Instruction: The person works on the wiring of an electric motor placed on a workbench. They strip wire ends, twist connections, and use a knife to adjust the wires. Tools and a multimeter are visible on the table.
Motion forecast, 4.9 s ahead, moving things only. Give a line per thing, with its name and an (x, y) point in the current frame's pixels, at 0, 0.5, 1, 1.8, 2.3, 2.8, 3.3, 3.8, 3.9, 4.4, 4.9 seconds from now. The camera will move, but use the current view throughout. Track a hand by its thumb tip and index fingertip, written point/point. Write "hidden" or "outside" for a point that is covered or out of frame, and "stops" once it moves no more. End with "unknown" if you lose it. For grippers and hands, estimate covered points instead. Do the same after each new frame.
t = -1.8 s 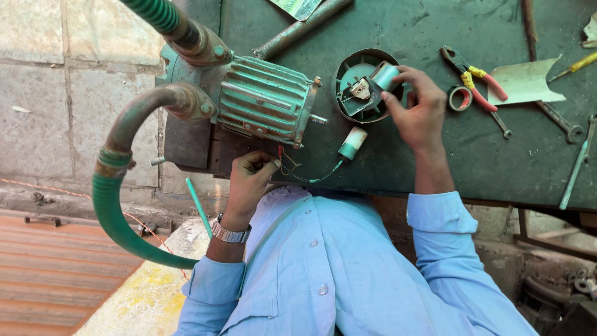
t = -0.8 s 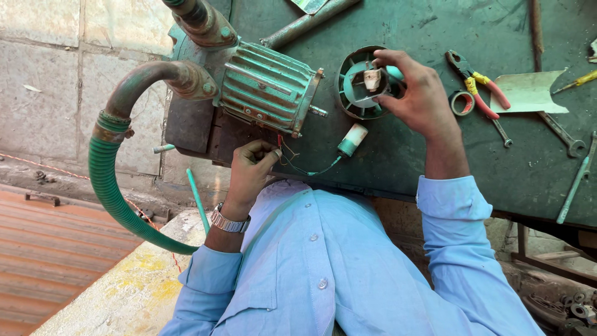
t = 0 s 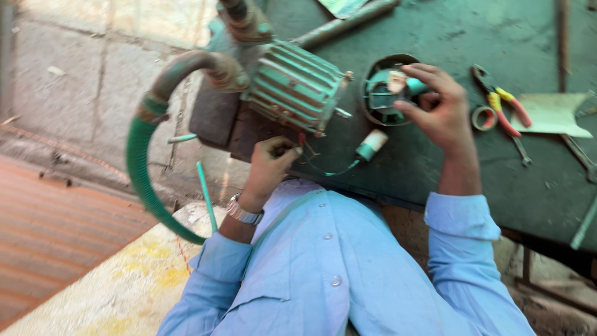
dark knife blade: hidden (463, 92) (414, 111) (416, 150) (401, 175) (389, 177) (331, 184) (320, 177) (320, 177) (319, 187) (323, 197)
motor lead wires: (305, 148) (305, 150) (299, 144) (286, 144) (279, 147) (276, 139) (276, 145) (284, 144) (285, 142) (298, 153) (309, 167)
white terminal block: (396, 81) (420, 86) (402, 94) (400, 109) stops
left hand: (299, 148)/(299, 152) (300, 151)/(300, 155) (302, 158)/(297, 147) (284, 147)/(285, 150) (277, 150)/(279, 154) (275, 145)/(274, 146) (281, 145)/(281, 145) (282, 148)/(282, 148) (283, 147)/(283, 148) (293, 159)/(291, 157) (309, 180)/(304, 177)
right hand: (398, 106)/(406, 70) (428, 93)/(433, 75) (398, 106)/(403, 87) (404, 147)/(404, 131) (391, 173)/(389, 159) (377, 176)/(371, 163) (322, 192)/(319, 177) (314, 184)/(316, 174) (315, 183)/(316, 174) (317, 187)/(322, 177) (315, 196)/(319, 187)

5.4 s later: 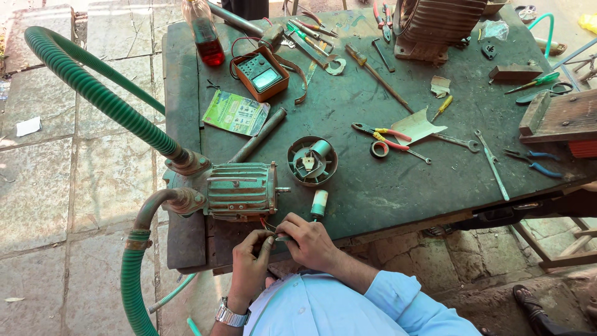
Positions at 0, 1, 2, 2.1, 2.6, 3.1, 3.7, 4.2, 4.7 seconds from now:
motor lead wires: (267, 227) (269, 225) (265, 217) (265, 217) (264, 216) (267, 215) stops
left hand: (272, 238)/(273, 235) (278, 238)/(270, 238) (272, 233)/(269, 231) (271, 231)/(269, 230) (256, 225)/(255, 225) (274, 231)/(275, 225) (274, 232)/(273, 230) (271, 229)/(271, 226) (275, 230)/(275, 220)

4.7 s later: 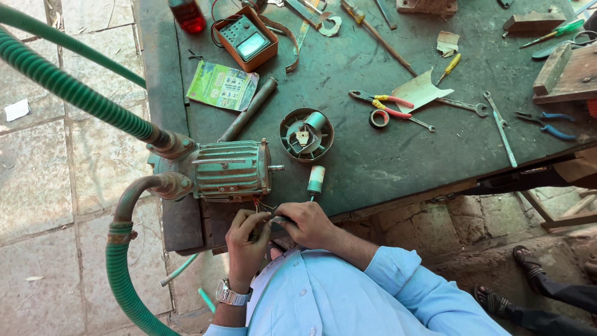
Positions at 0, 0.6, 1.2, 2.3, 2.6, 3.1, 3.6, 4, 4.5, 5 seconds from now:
left hand: (268, 223)/(267, 214) (268, 220)/(266, 213) (254, 217)/(251, 213) (267, 227)/(269, 220) (268, 226)/(266, 221) (264, 225)/(262, 221) (263, 225)/(262, 221) (262, 227)/(261, 225) (253, 222)/(256, 221) (272, 227)/(269, 218)

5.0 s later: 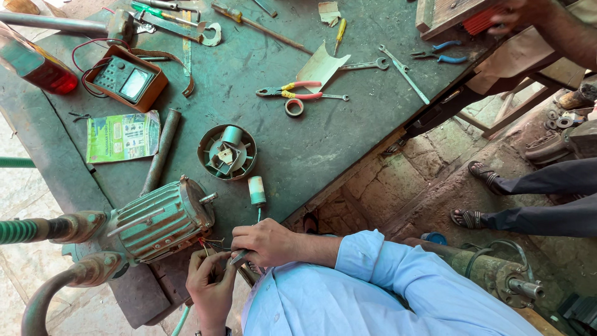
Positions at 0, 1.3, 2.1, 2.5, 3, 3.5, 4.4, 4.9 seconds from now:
left hand: (234, 261)/(227, 254) (208, 257)/(205, 255) (228, 258)/(229, 259) (229, 260)/(228, 261) (229, 258)/(225, 261) (215, 262)/(213, 263) (234, 262)/(233, 263) (231, 260)/(229, 264)

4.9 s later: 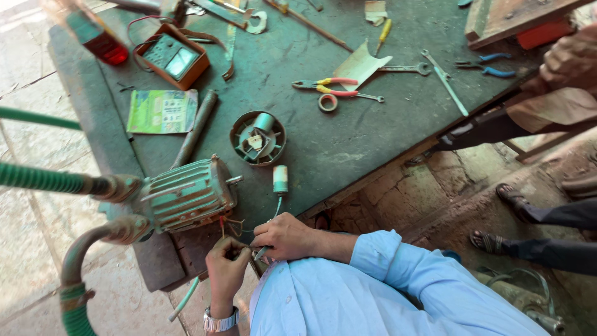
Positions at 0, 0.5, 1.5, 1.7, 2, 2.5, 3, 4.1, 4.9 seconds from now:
dark knife blade: (261, 252) (262, 244) (250, 222) (245, 226) stops
left hand: (246, 249)/(243, 252) (241, 247)/(241, 247) (225, 237)/(229, 234) (227, 236)/(230, 229) (226, 236)/(227, 223) (225, 231)/(228, 224) (218, 232)/(224, 225) (219, 225)/(227, 223) (220, 224)/(228, 225)
right hand: (263, 255)/(256, 249) (257, 248)/(256, 242) (233, 228)/(229, 222) stops

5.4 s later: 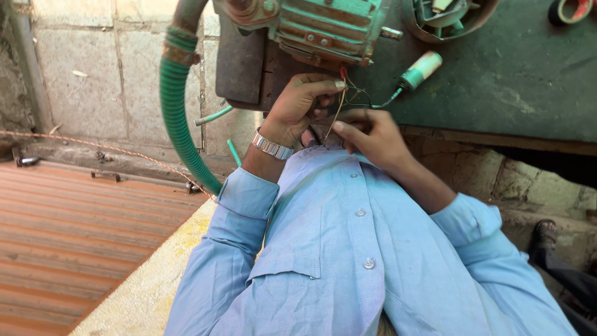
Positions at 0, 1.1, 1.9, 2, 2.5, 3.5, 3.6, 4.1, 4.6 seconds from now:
dark knife blade: hidden (366, 131) (385, 148) (373, 145) (346, 104) (334, 95) (332, 93) (335, 91) (336, 87)
motor lead wires: (343, 92) (353, 91) (346, 77) (346, 88) (341, 87) (337, 82) (337, 82) (341, 78) (341, 77)
left hand: (338, 83)/(338, 89) (341, 91)/(338, 92) (336, 87)/(334, 89) (334, 90)/(333, 92) (329, 95)/(331, 94) (325, 92)/(327, 93) stops
right hand: (340, 128)/(338, 128) (362, 128)/(371, 119) (387, 123)/(371, 108) (371, 141)/(353, 117) (348, 119)/(339, 92) (336, 99)/(341, 100) (337, 97)/(342, 97) (337, 95)/(341, 97) (340, 92)/(345, 94)

